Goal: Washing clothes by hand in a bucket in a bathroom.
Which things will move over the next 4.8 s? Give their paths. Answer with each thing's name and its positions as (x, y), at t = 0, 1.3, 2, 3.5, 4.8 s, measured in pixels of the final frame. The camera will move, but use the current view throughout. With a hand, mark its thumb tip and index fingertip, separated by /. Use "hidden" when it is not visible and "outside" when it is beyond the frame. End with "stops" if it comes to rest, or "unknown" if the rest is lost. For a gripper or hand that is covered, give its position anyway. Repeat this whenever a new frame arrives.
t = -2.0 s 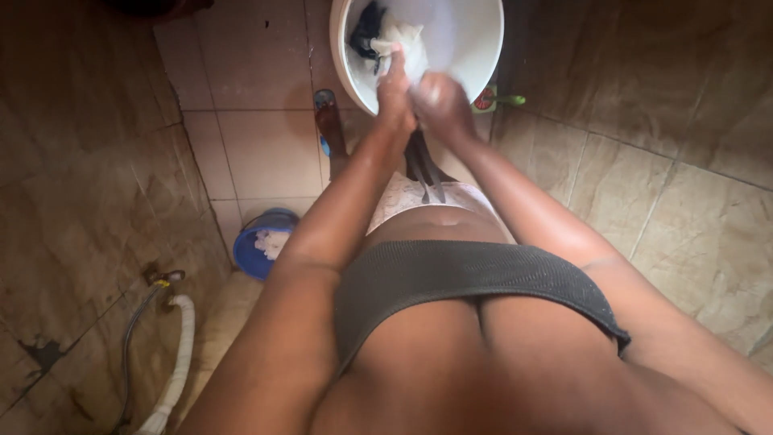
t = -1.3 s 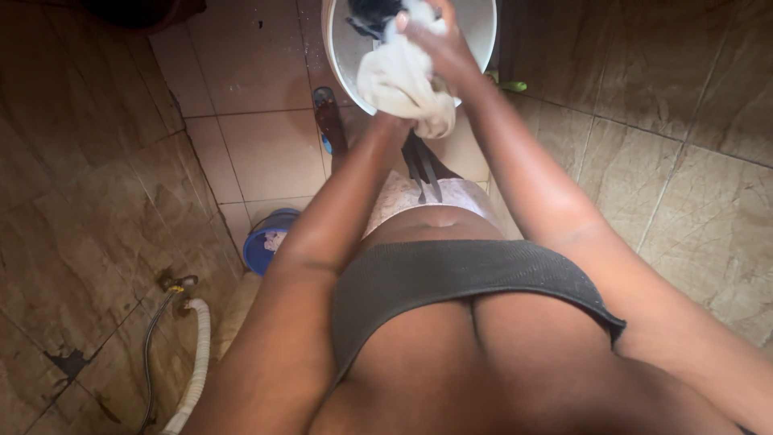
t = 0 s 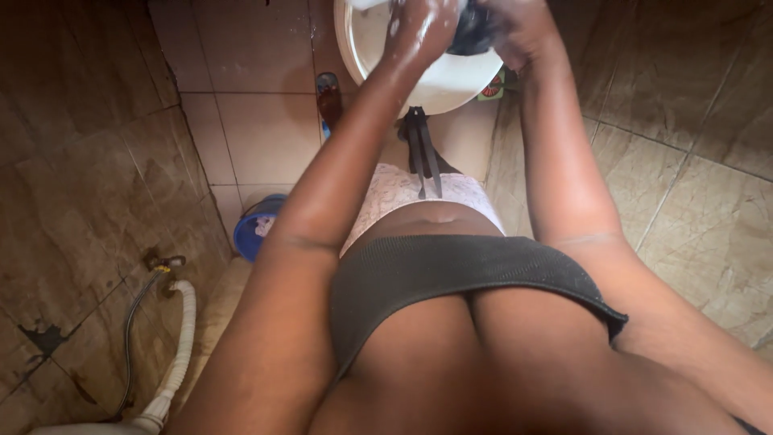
cream and black cloth bundle: (469, 29) (427, 50) (433, 109) (501, 68) (438, 75)
left hand: outside (425, 50)/(442, 53) (414, 26)/(441, 29) (456, 24)/(459, 11) (494, 112)/(487, 109)
right hand: outside (443, 97)/(440, 27) (455, 175)/(447, 155) (505, 88)/(512, 26) (418, 76)/(418, 45)

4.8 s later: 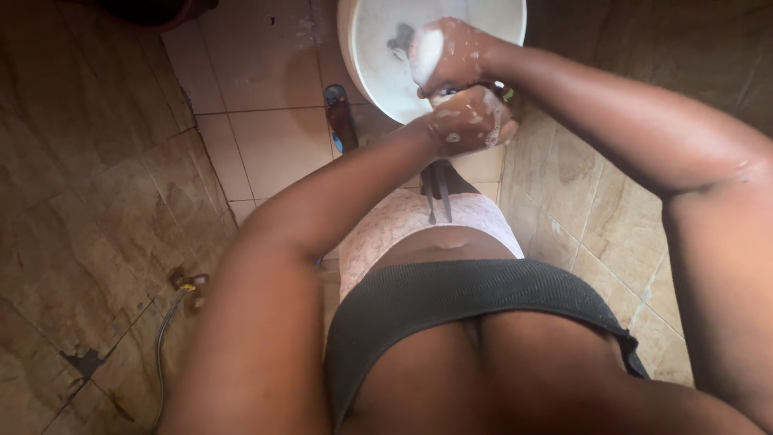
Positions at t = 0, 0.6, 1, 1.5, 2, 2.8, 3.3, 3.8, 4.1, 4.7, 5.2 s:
cream and black cloth bundle: (444, 82) (471, 67) (411, 119) outside stops
left hand: (502, 126)/(495, 123) (491, 137)/(500, 132) (388, 119)/(359, 79) (87, 111)/(89, 83) (240, 70)/(264, 43) (412, 58)/(421, 36) (412, 113)/(416, 94) (469, 76)/(471, 68) (479, 91)/(480, 87) (480, 188)/(479, 140) (383, 224)/(365, 188)
right hand: (423, 97)/(421, 66) (447, 55)/(452, 49) (449, 97)/(426, 110) (140, 23)/(137, 13) (247, 186)/(180, 146) (309, 121)/(278, 106) (386, 88)/(368, 51) (438, 152)/(414, 103) (448, 61)/(452, 43) (489, 173)/(454, 134) (471, 204)/(421, 180)

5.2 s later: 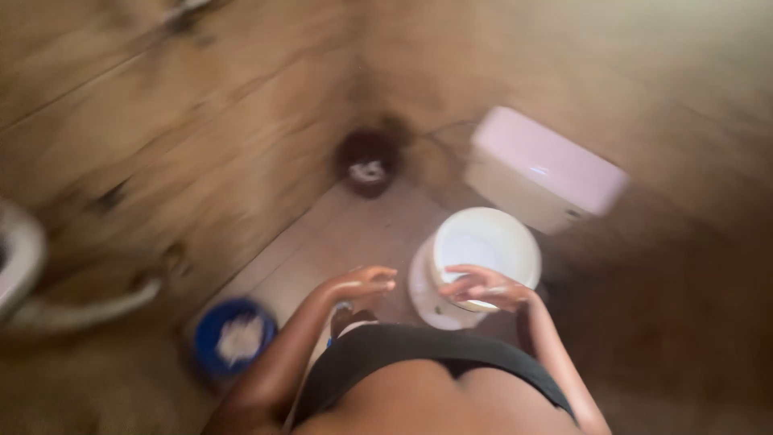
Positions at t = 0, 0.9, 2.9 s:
left hand: (394, 288)/(394, 275) (83, 321)/(77, 302) outside
right hand: (467, 293)/(443, 273) (209, 299)/(194, 291) outside

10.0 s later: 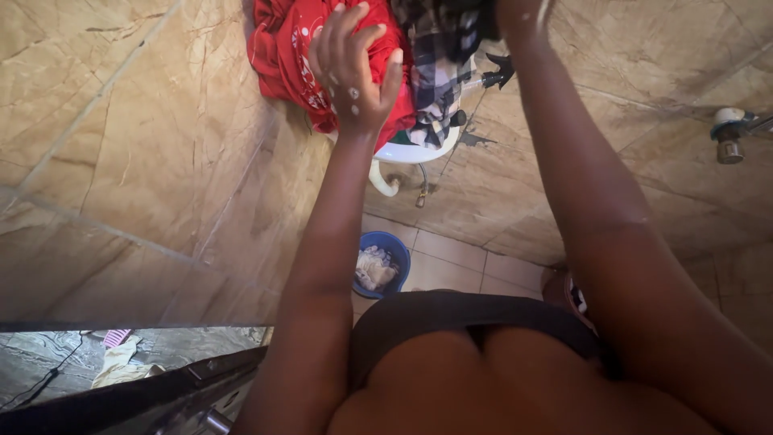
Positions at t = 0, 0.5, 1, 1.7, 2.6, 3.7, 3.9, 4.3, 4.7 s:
black patterned garment: (492, 58) (551, 87) (686, 356) outside outside outside outside outside outside
left hand: (398, 47)/(378, 29) (513, 115)/(497, 54) (653, 344)/(664, 334) outside outside outside outside outside outside

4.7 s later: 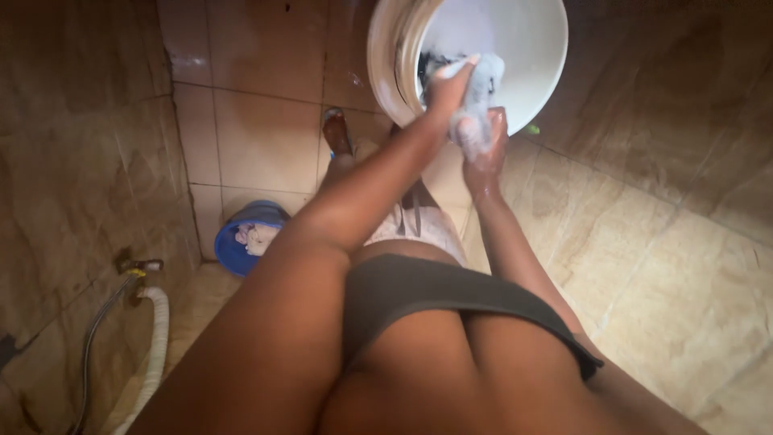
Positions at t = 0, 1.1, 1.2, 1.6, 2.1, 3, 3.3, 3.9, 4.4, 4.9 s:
black patterned garment: (469, 85) (507, 41) (508, 45) (507, 66) (516, 60) (551, 54) (547, 60) (495, 77) (464, 63) (417, 54)
left hand: (471, 59)/(474, 62) (476, 1)/outside (471, 8)/(499, 6) (481, 21)/(497, 47) (496, 33)/(511, 40) (538, 69)/(528, 38) (513, 45)/outside (451, 18)/(477, 14) (440, 69)/(431, 53) (413, 104)/(402, 88)
right hand: (467, 119)/(478, 113) (494, 86)/(529, 45) (499, 65)/(535, 38) (523, 41)/(528, 34) (531, 55)/(533, 64) (608, 24)/outside (602, 60)/(624, 5) (525, 83)/(542, 54) (475, 21)/(483, 12) (422, 69)/(421, 64)

